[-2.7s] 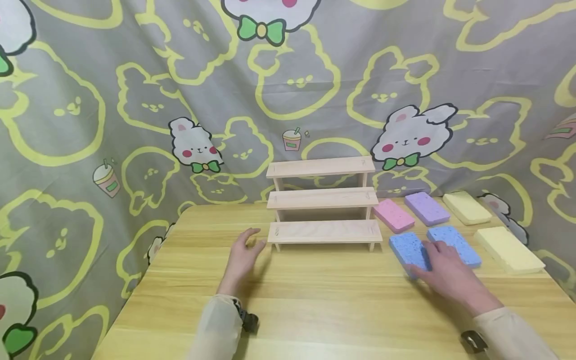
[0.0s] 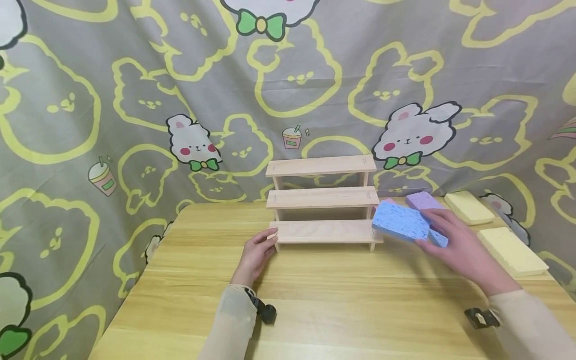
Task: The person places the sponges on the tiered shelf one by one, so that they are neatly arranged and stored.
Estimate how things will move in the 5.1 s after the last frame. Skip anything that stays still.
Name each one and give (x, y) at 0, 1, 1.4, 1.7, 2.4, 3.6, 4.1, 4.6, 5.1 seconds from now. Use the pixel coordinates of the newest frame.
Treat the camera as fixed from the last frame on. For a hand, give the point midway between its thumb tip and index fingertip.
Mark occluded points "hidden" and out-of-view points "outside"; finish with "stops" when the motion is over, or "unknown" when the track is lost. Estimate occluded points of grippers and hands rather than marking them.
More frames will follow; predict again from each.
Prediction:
blue sponge: (400, 221) (368, 205) (355, 196) (348, 191) (333, 179) (317, 157) (312, 157) stops
right hand: (422, 227) (386, 208) (374, 197) (366, 190) (350, 178) (332, 154) (328, 153) (328, 154) (349, 159)

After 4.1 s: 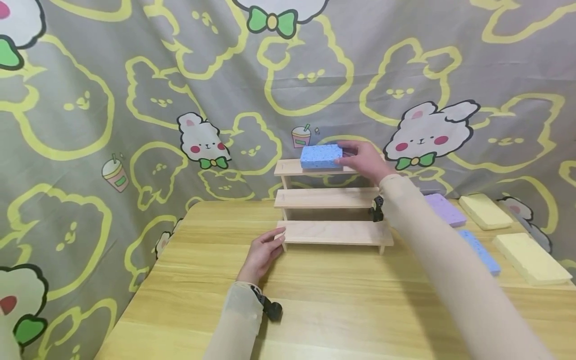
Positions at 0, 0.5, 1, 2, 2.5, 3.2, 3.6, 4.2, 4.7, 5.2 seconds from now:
right hand: (338, 153) (338, 154) (360, 159) (416, 199) (417, 215) (416, 219) (415, 229) (419, 222) (421, 220) (431, 218)

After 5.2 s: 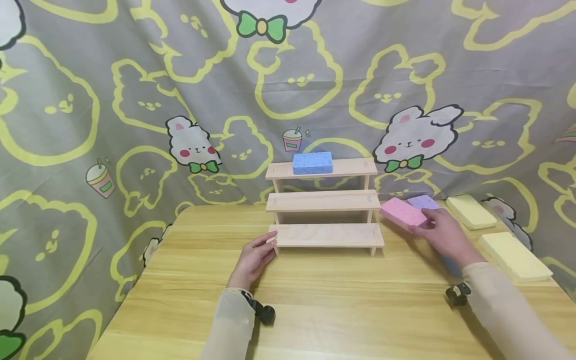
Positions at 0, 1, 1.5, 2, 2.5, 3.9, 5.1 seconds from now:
pink sponge: (404, 214) (419, 206) (404, 207) (387, 205) (372, 197) (361, 162) (355, 160)
right hand: (419, 219) (439, 212) (428, 210) (408, 204) (392, 194) (381, 159) (380, 151)

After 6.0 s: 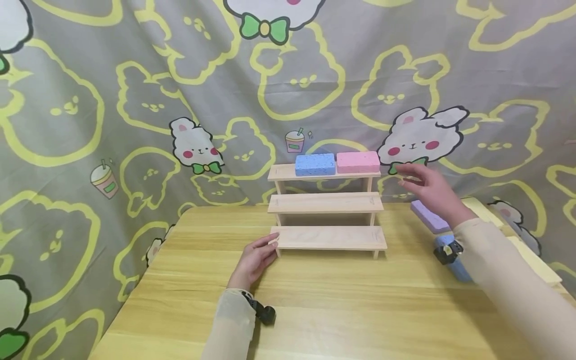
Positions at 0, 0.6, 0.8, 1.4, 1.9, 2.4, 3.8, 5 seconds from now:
blue sponge: (455, 258) (455, 258) (455, 258) (455, 258) (455, 258) (455, 258) (462, 256) (444, 245)
right hand: (400, 174) (410, 197) (412, 203) (426, 219) (446, 234) (465, 248) (479, 267) (471, 253)

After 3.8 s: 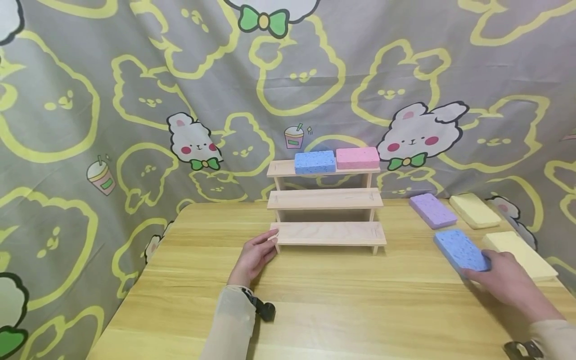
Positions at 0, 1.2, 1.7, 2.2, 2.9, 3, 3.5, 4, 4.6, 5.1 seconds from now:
blue sponge: (462, 252) (445, 241) (437, 239) (420, 243) (395, 232) (390, 231) (372, 228) (356, 223) (346, 220) (334, 214)
right hand: (477, 263) (470, 248) (465, 246) (446, 247) (421, 235) (416, 233) (397, 227) (378, 220) (367, 217) (353, 211)

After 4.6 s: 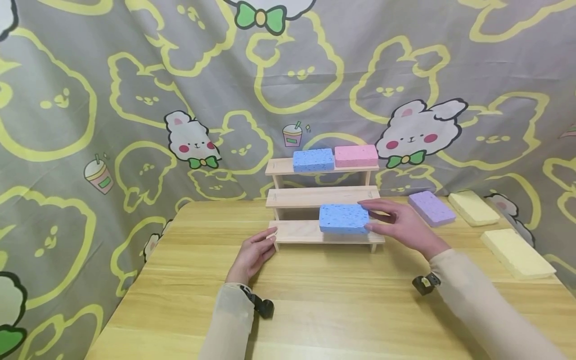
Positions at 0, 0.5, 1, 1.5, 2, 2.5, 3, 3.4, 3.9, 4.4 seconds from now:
blue sponge: (345, 218) (332, 213) (326, 203) (320, 195) (312, 192) stops
right hand: (365, 216) (352, 210) (345, 200) (337, 194) (329, 190) (343, 190) (368, 195) (385, 200) (408, 211) (433, 217)

